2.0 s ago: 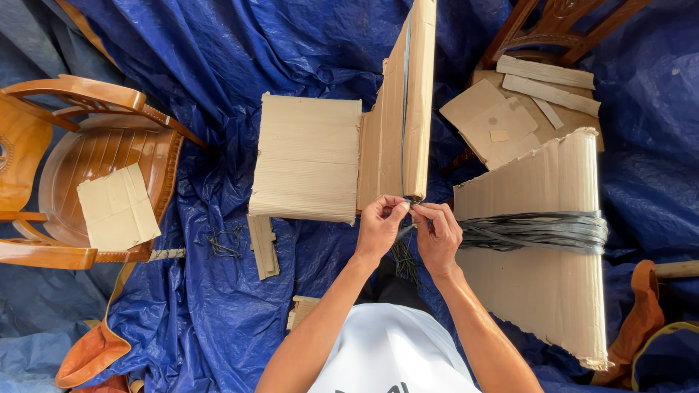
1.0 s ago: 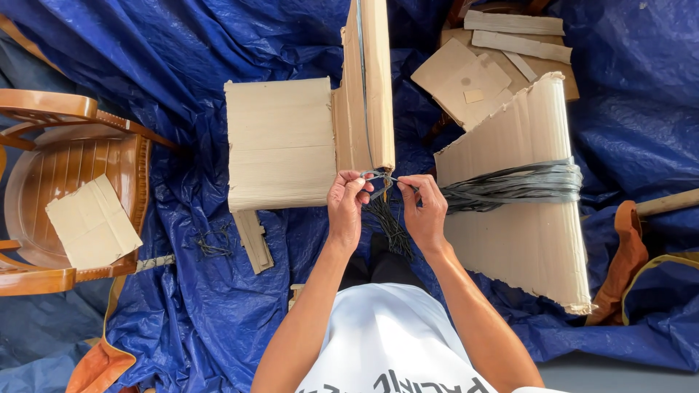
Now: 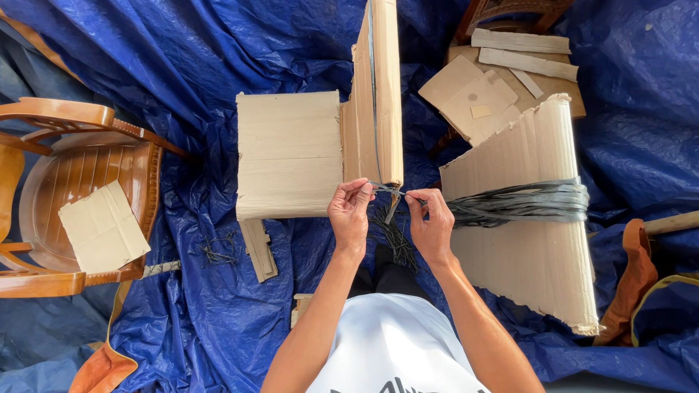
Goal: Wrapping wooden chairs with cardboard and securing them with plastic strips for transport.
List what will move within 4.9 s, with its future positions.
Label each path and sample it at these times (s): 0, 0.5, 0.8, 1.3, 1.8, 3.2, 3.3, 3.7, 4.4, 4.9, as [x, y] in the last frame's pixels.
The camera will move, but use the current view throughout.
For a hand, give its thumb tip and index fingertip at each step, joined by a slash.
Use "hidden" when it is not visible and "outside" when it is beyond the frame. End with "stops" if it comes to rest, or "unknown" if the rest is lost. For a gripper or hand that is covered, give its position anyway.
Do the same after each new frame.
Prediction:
grey plastic strip: hidden hidden hidden hidden hidden [571, 141] [512, 172] [477, 272] [321, 242] [377, 112]
left hand: [370, 186]/[367, 182] [364, 184]/[360, 181] [359, 190]/[356, 179] [356, 216]/[357, 209] [357, 230]/[357, 222] [359, 234]/[359, 228] [368, 231]/[367, 223] [415, 280]/[403, 247] [279, 219]/[267, 211] [356, 119]/[353, 129]
right hand: [408, 196]/[410, 193] [413, 200]/[417, 199] [442, 199]/[446, 197] [590, 195]/[585, 194] [572, 184]/[575, 184] [621, 182]/[619, 192] [555, 194]/[558, 203] [403, 270]/[408, 262] [366, 272]/[370, 271] [398, 110]/[399, 117]

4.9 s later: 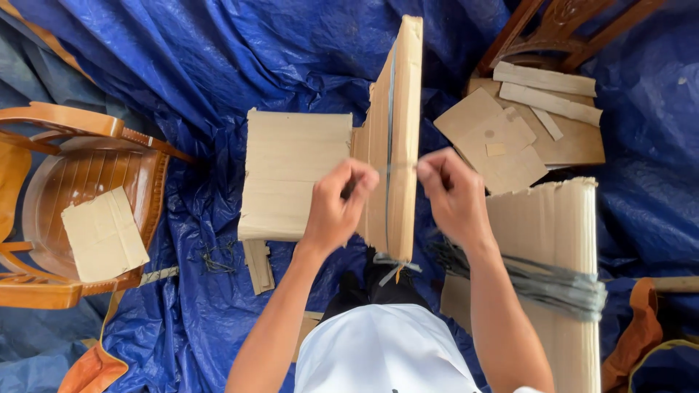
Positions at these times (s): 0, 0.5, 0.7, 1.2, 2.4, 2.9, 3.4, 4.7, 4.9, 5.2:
grey plastic strip: [398, 166] [380, 49] [358, 83] [361, 101] [357, 128] [356, 119] [358, 122] stops
left hand: [374, 175]/[370, 181] [359, 49]/[358, 60] [352, 76]/[351, 87] [360, 95]/[360, 104] [349, 167]/[352, 177] [350, 174]/[352, 186] [351, 182]/[355, 195] [360, 202]/[364, 207] [364, 208]/[370, 211] [363, 208]/[365, 215]
right hand: [421, 165]/[421, 170] [401, 53]/[400, 65] [386, 83]/[383, 92] [379, 102]/[382, 106] [385, 163]/[387, 165] [388, 155]/[388, 159] [386, 189]/[385, 195] [358, 236]/[356, 243] [360, 238]/[359, 243] [370, 227]/[368, 223]

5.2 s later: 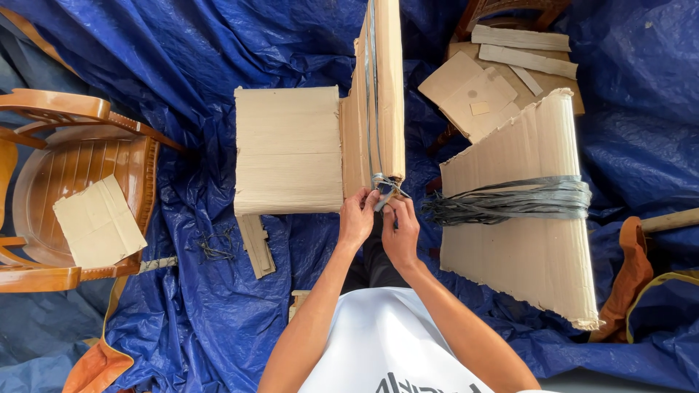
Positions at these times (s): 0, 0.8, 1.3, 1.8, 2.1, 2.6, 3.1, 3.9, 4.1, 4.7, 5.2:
left hand: [378, 190]/[379, 199] [372, 194]/[372, 203] [370, 202]/[372, 202] [372, 210]/[371, 210] [358, 189]/[362, 181] [373, 195]/[368, 191] [370, 196]/[372, 197] [347, 169]/[346, 173] [344, 166]/[347, 169] [352, 162]/[351, 167] [372, 180]/[369, 183]
right hand: [388, 207]/[386, 203] [382, 202]/[381, 195] [377, 199]/[379, 194] [375, 206]/[369, 192] [377, 200]/[376, 192] [383, 200]/[384, 196] [373, 204]/[378, 203] [396, 197]/[388, 203] [381, 199]/[384, 200] [387, 196]/[386, 197] [386, 197]/[383, 203]

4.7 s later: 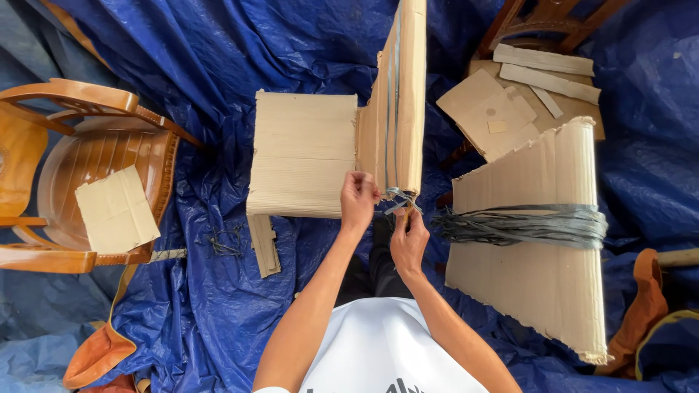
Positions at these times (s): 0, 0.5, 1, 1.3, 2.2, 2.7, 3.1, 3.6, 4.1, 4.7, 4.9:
left hand: [370, 175]/[368, 179] [388, 195]/[385, 197] [391, 199]/[389, 200] [395, 200]/[392, 199] [391, 206]/[392, 199] [390, 204]/[387, 204] [388, 193]/[384, 194] [394, 197]/[388, 197] [388, 201]/[383, 200] [380, 195]/[378, 194] [375, 189]/[373, 189]
right hand: [402, 211]/[401, 212] [400, 213]/[397, 218] [389, 213]/[386, 221] [396, 208]/[392, 215] [405, 199]/[398, 207] stops

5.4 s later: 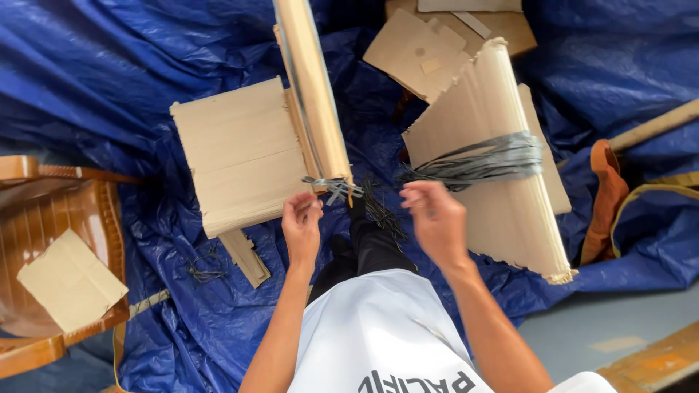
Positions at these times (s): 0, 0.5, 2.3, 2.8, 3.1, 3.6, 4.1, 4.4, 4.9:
grey plastic strip: hidden hidden [196, 34] [247, 82] [248, 79] [254, 95] [267, 115] [260, 109] [257, 102]
left hand: [321, 203]/[313, 195] [347, 229]/[342, 220] [164, 54]/[166, 67] [225, 96]/[227, 105] [233, 95]/[235, 106] [256, 123]/[263, 132] [273, 162]/[281, 170] [277, 171]/[283, 179] [286, 176]/[293, 185]
right hand: [415, 188]/[414, 184] [558, 119]/[551, 109] outside [315, 54]/[315, 57] [311, 60]/[300, 63] [317, 127]/[307, 128] [316, 155]/[312, 158] [326, 150]/[323, 157] [304, 185]/[304, 191]

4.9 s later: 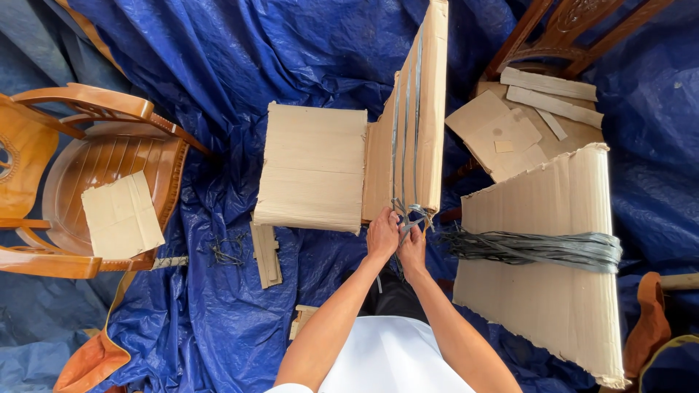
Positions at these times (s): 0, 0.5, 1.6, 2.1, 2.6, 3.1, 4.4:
left hand: [393, 211]/[393, 220] [399, 214]/[398, 217] [397, 208]/[394, 216] [393, 208]/[393, 217] [396, 217]/[397, 226] [396, 222]/[395, 228] [390, 208]/[393, 200]
right hand: [401, 224]/[397, 229] [395, 230]/[391, 231] [407, 217]/[405, 207] [404, 216]/[402, 207] [401, 212]/[398, 205] [400, 214]/[396, 203] [399, 215]/[399, 210]

